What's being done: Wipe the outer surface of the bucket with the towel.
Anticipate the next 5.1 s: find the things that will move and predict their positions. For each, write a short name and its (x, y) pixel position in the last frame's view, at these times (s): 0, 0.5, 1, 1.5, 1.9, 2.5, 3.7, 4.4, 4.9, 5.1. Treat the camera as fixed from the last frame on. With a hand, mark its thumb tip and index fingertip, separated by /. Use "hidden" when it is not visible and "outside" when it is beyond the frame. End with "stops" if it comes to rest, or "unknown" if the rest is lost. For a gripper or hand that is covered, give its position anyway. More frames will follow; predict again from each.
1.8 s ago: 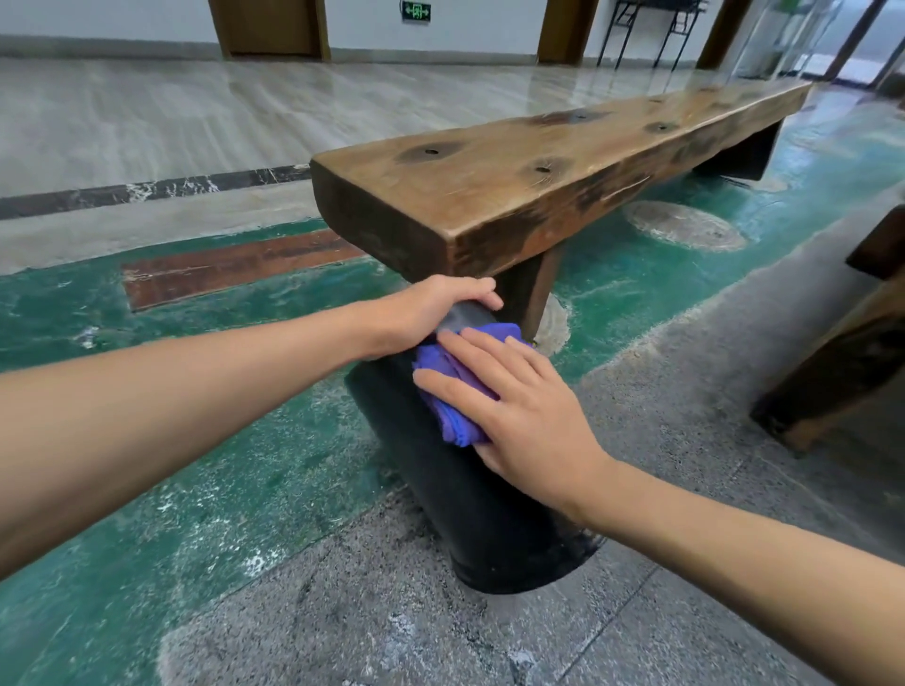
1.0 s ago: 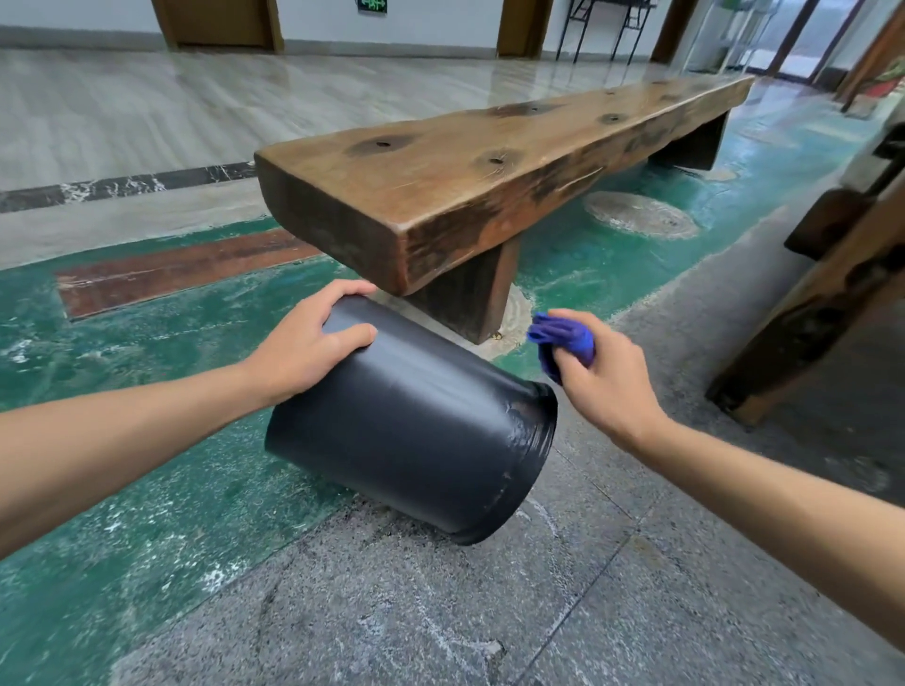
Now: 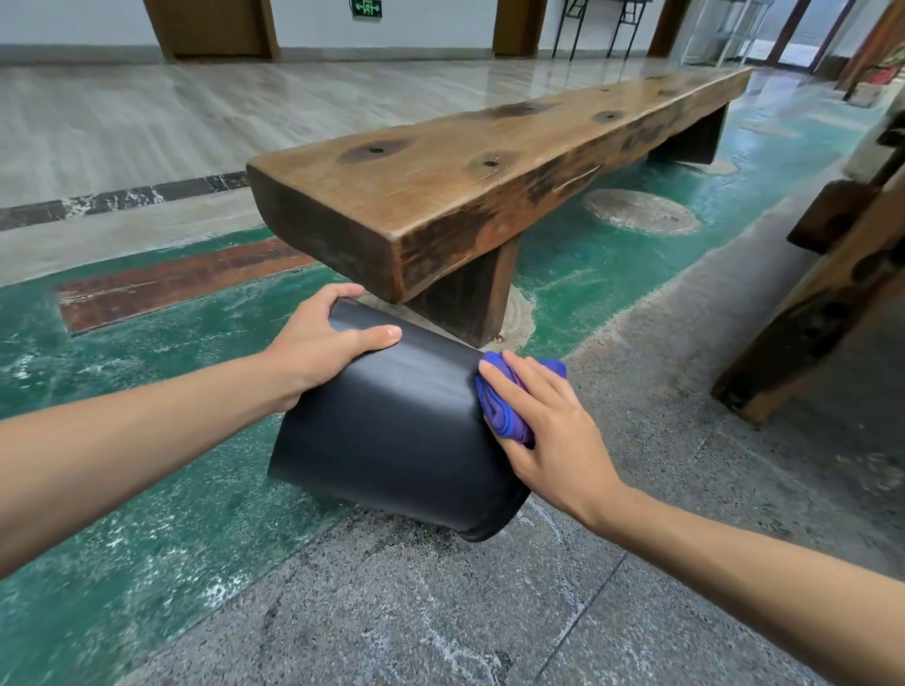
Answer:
black bucket: (400, 421) (399, 416) (429, 402) (424, 423) (404, 449) (383, 448) (406, 425) (383, 429) (372, 426) (378, 424)
purple towel: (512, 396) (505, 413) (531, 378) (524, 366) (503, 379) (484, 443) (505, 412) (486, 387) (481, 429) (481, 428)
left hand: (396, 325)/(366, 285) (393, 316)/(344, 276) (402, 404)/(377, 293) (417, 392)/(381, 293) (405, 402)/(380, 319) (382, 367)/(351, 317) (397, 397)/(378, 325) (409, 368)/(392, 330) (404, 340)/(377, 325) (391, 305)/(379, 316)
right hand: (501, 429)/(486, 368) (500, 444)/(483, 382) (513, 392)/(514, 350) (508, 378)/(508, 344) (489, 386)/(485, 357) (466, 463)/(464, 416) (485, 424)/(482, 402) (472, 390)/(472, 400) (446, 450)/(471, 393) (425, 460)/(472, 393)

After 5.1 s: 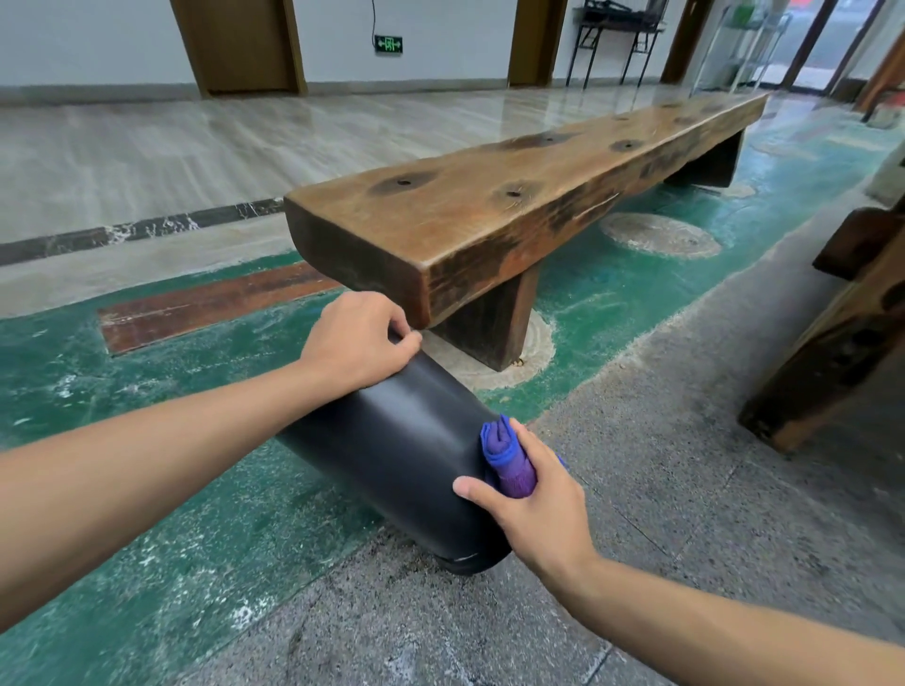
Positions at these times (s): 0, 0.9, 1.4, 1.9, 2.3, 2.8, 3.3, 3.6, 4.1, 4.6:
black bucket: (407, 450) (417, 408) (398, 443) (391, 433) (377, 435) (367, 443) (361, 443) (375, 431) (394, 432) (404, 430)
purple towel: (509, 455) (505, 419) (506, 396) (490, 399) (473, 446) (497, 513) (481, 462) (492, 478) (538, 419) (478, 343)
left hand: (421, 334)/(409, 344) (404, 437)/(429, 320) (421, 437)/(414, 344) (429, 439)/(428, 332) (401, 410)/(391, 329) (388, 409)/(377, 331) (366, 406)/(361, 352) (313, 322)/(290, 304) (330, 339)/(326, 349) (372, 327)/(369, 334)
right hand: (455, 487)/(500, 420) (466, 468)/(509, 384) (486, 446)/(503, 365) (470, 430)/(487, 368) (467, 485)/(472, 415) (497, 507)/(489, 513) (481, 456)/(470, 454) (495, 475)/(483, 475) (543, 404)/(546, 425) (471, 335)/(462, 354)

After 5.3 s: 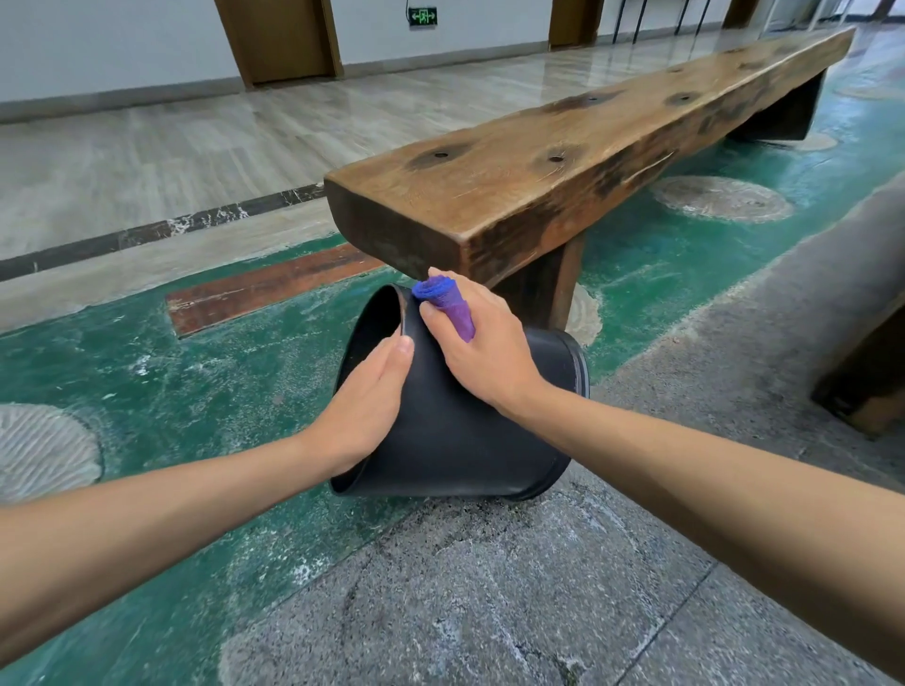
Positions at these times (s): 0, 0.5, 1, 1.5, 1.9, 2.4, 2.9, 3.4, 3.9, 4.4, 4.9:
black bucket: (452, 403) (415, 407) (421, 392) (421, 386) (405, 464) (427, 461) (393, 471) (408, 464) (415, 462) (361, 447) (364, 458)
purple towel: (445, 304) (411, 411) (420, 535) (465, 504) (585, 381) (535, 407) (505, 507) (494, 678) (543, 517) (483, 459) (487, 459)
left hand: (409, 336)/(429, 317) (345, 323)/(393, 346) (394, 384)/(380, 341) (435, 425)/(444, 359) (370, 355)/(391, 313) (380, 353)/(394, 327) (367, 354)/(354, 331) (396, 348)/(402, 331) (428, 343)/(452, 329) (439, 372)/(465, 362) (448, 401)/(468, 388)
right hand: (430, 306)/(428, 278) (400, 453)/(391, 384) (429, 522)/(396, 491) (477, 489)/(444, 450) (587, 365)/(580, 356) (532, 418)/(523, 406) (508, 558)/(492, 483) (518, 663)/(495, 651) (543, 472)/(531, 475) (474, 413)/(463, 422) (466, 413)/(462, 419)

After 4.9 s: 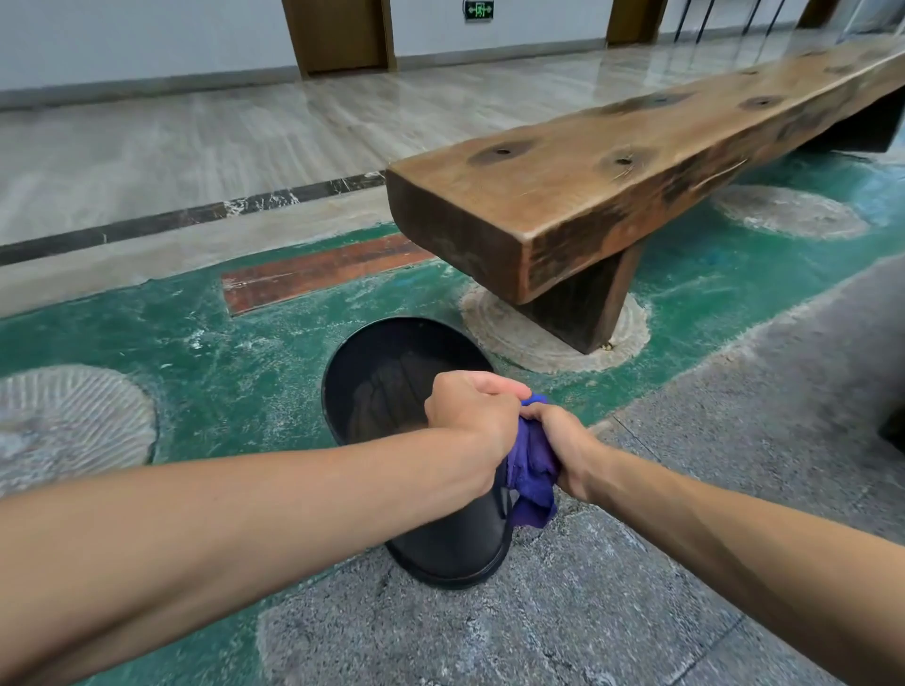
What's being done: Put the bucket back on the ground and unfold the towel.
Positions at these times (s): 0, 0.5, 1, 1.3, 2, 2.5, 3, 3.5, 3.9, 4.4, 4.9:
purple towel: (532, 464) (546, 392) (564, 361) (637, 334) hidden hidden hidden hidden hidden hidden hidden
left hand: (505, 403)/(529, 392) (518, 406)/(538, 397) (546, 357)/(532, 335) (619, 279)/(638, 265) unknown
right hand: (514, 415)/(508, 420) (549, 348)/(518, 354) (588, 334)/(552, 320) (705, 281)/(626, 240) unknown

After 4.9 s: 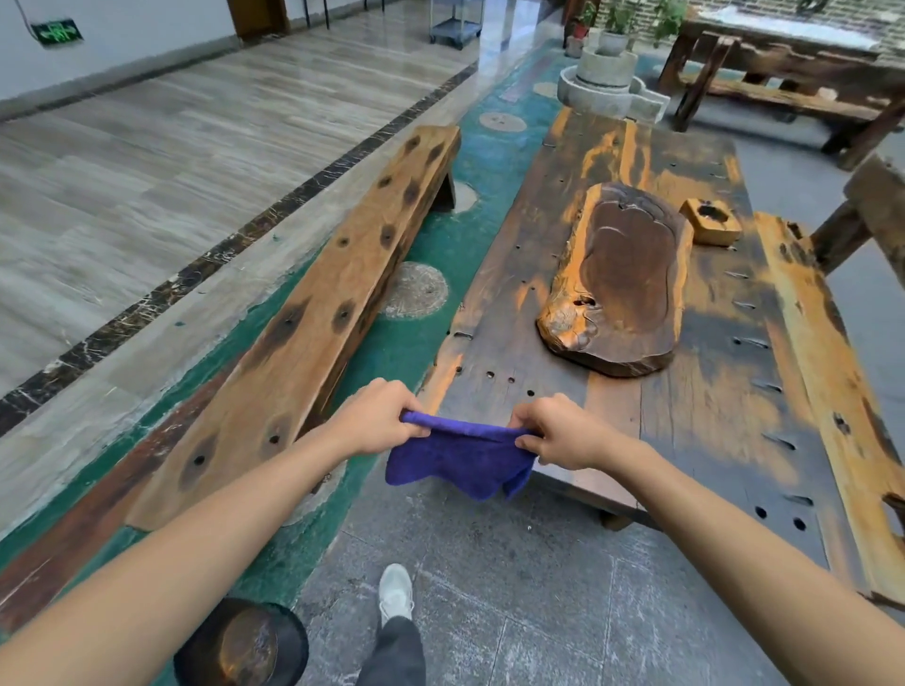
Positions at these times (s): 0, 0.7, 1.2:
purple towel: (462, 453) (485, 355) (472, 404)
left hand: (422, 430)/(428, 431) (437, 357)/(451, 355) (403, 446)/(429, 410)
right hand: (524, 439)/(522, 443) (523, 378)/(509, 369) (489, 478)/(485, 439)

